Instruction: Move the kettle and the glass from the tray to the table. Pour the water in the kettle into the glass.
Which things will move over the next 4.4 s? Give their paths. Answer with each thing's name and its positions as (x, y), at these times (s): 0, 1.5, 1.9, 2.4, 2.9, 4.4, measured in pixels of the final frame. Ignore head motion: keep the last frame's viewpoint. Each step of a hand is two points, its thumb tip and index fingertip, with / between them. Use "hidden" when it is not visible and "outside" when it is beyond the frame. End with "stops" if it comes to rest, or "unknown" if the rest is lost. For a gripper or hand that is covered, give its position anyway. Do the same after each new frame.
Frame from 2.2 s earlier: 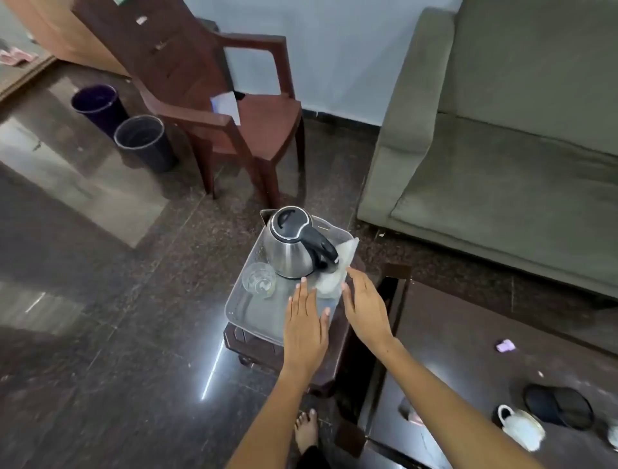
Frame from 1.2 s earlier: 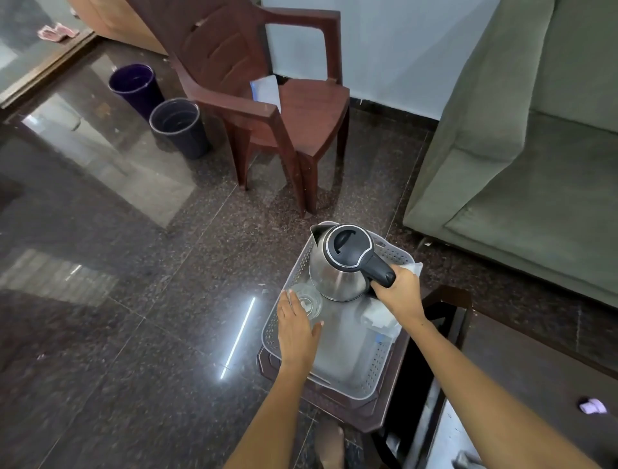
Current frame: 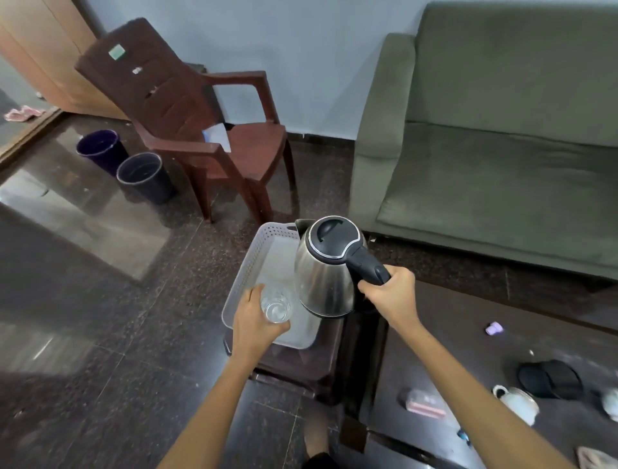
steel kettle with black handle: (329, 268) (545, 354) (548, 358) (565, 373) (563, 392) (537, 381)
clear drinking glass: (276, 306) (444, 339) (452, 341) (451, 342) (446, 341) (446, 341)
left hand: (290, 325)/(266, 289) (453, 361)/(440, 322) (457, 360)/(449, 324) (455, 367)/(444, 326) (448, 367)/(437, 344) (441, 360)/(432, 341)
right hand: (363, 286)/(382, 292) (560, 391)/(589, 405) (557, 391)/(589, 407) (575, 401)/(613, 416) (568, 404)/(600, 414) (533, 371)/(548, 370)

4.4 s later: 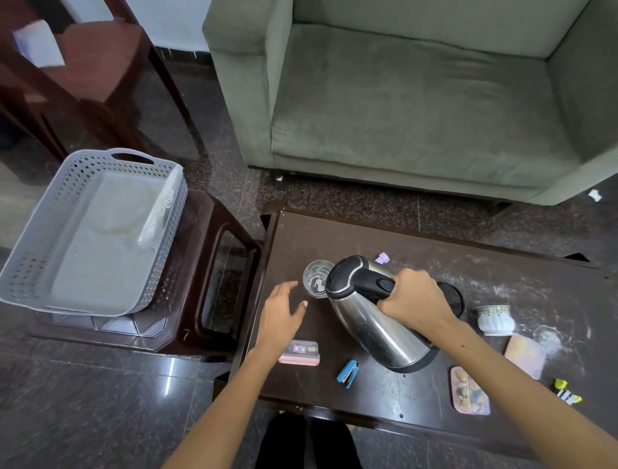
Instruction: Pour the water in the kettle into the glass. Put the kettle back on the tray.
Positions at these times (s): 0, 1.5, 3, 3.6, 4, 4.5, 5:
steel kettle with black handle: (379, 315) (382, 317) (380, 317) (372, 312) (367, 296) (289, 260) (160, 200)
left hand: (303, 302)/(296, 282) (308, 299)/(302, 279) (313, 302)/(307, 283) (319, 312)/(313, 291) (383, 378)/(360, 298) (266, 335)/(221, 241) (23, 197)/(2, 135)
right hand: (390, 301)/(403, 298) (387, 294)/(394, 285) (381, 289)/(385, 281) (406, 318)/(425, 321) (453, 354)/(479, 368) (340, 299)/(373, 304) (88, 174)/(114, 173)

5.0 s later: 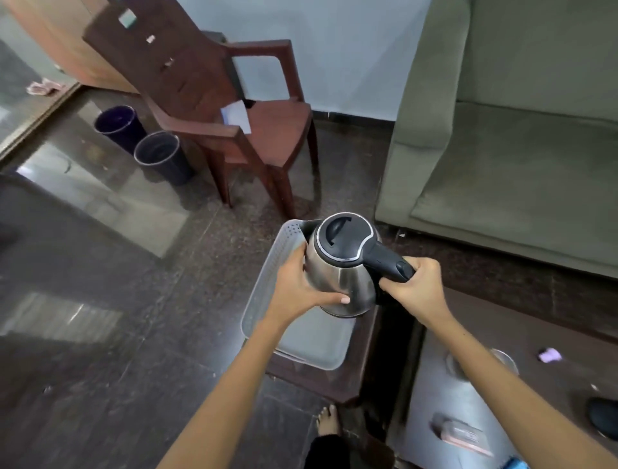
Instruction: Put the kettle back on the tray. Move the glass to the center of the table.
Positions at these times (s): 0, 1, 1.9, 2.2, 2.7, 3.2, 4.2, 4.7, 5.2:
steel kettle with black handle: (343, 265) (307, 250) (302, 249) stops
clear drinking glass: (488, 365) (488, 365) (488, 365) (494, 370) (483, 364) (614, 445) outside outside outside
left hand: (350, 298)/(325, 245) (310, 268)/(290, 232) (415, 347)/(406, 327) (485, 394)/(478, 375) (491, 390)/(487, 375) (583, 434)/(581, 419) outside outside outside
right hand: (386, 283)/(409, 287) (332, 261)/(342, 256) (448, 339)/(450, 332) (493, 390)/(516, 366) (485, 382)/(494, 348) outside outside outside outside

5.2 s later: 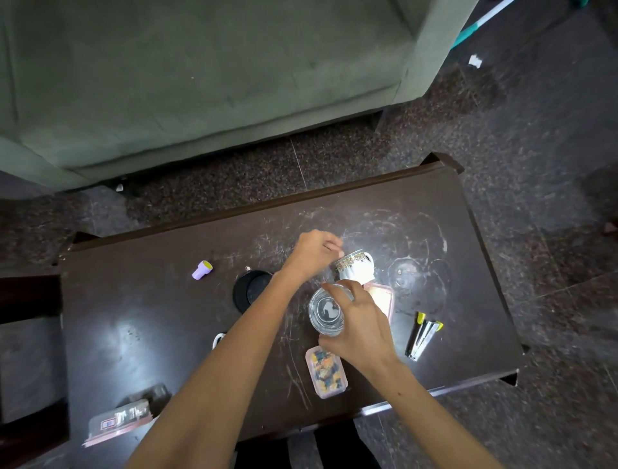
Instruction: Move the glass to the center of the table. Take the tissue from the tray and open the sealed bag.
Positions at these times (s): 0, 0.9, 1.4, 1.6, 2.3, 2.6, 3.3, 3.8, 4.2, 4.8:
clear drinking glass: (330, 309) (313, 284) stops
left hand: (340, 255)/(340, 247) (250, 285)/(253, 273) (254, 293)/(257, 281) (255, 296)/(259, 284) (259, 305)/(264, 294) (255, 312)/(260, 298) outside outside outside outside
right hand: (323, 337)/(325, 282) (306, 308)/(310, 260) (301, 308)/(315, 263) (301, 310)/(315, 263) (298, 310)/(314, 262) (299, 298)/(308, 265) (50, 370)/(48, 360) outside outside outside

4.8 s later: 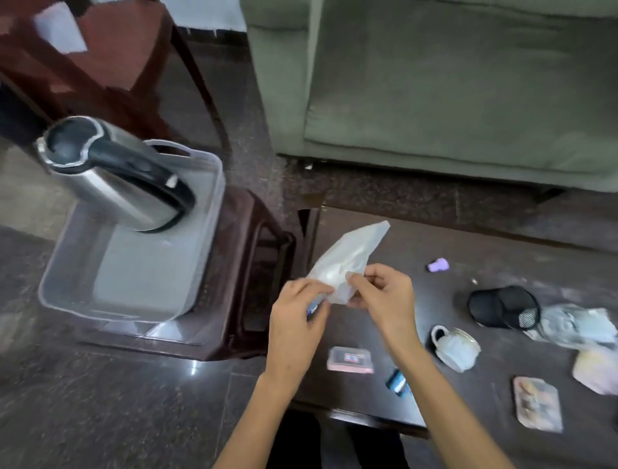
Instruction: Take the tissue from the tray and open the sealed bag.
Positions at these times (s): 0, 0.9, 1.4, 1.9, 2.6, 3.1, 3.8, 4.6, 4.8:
clear zip bag with blue seal: (346, 261) (411, 329) (405, 333) (383, 316) (388, 327) (414, 314) (414, 304) stops
left hand: (325, 303)/(332, 291) (390, 323)/(407, 300) (408, 306)/(412, 308) (355, 290)/(362, 290) (403, 306)/(401, 296) (409, 305)/(418, 300) (412, 297)/(416, 297) (408, 303)/(406, 308) (397, 299)/(398, 300)
right hand: (351, 274)/(349, 278) (436, 335)/(428, 328) (414, 312)/(416, 311) (447, 323)/(444, 316) (433, 317)/(423, 307) (423, 291)/(416, 299) (424, 298)/(415, 294) (415, 302)/(408, 302) (421, 305)/(417, 312)

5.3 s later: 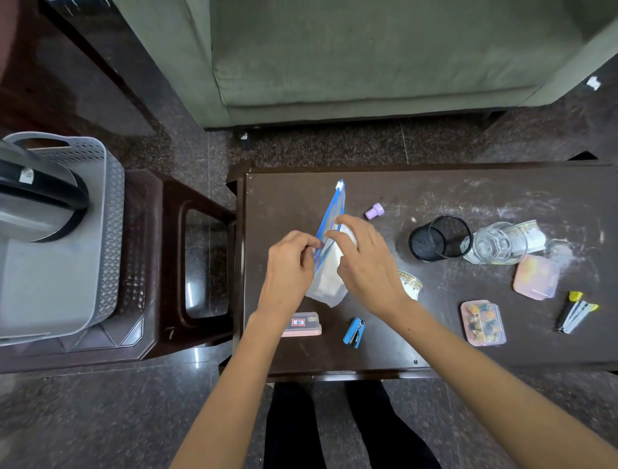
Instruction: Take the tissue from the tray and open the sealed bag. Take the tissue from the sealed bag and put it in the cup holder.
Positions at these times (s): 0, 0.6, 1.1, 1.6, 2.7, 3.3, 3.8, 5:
clear zip bag with blue seal: (331, 251) (331, 238) (324, 238) (327, 244) (340, 236) (338, 241) (343, 220) (349, 242)
folded white tissue: hidden hidden hidden hidden (369, 204) (385, 207) (369, 214) (366, 197)
left hand: (304, 250)/(318, 247) (296, 239)/(310, 208) (297, 264)/(328, 217) (290, 255)/(319, 216) (304, 244)/(325, 206) (298, 242)/(320, 215) (337, 221)/(313, 217) (368, 216)/(367, 211)
right hand: (354, 255)/(334, 235) (358, 280)/(346, 272) (335, 254)/(322, 242) (313, 248)/(307, 233) (396, 213)/(379, 203) (412, 240)/(389, 209) (375, 221)/(376, 220) (374, 218)/(376, 222)

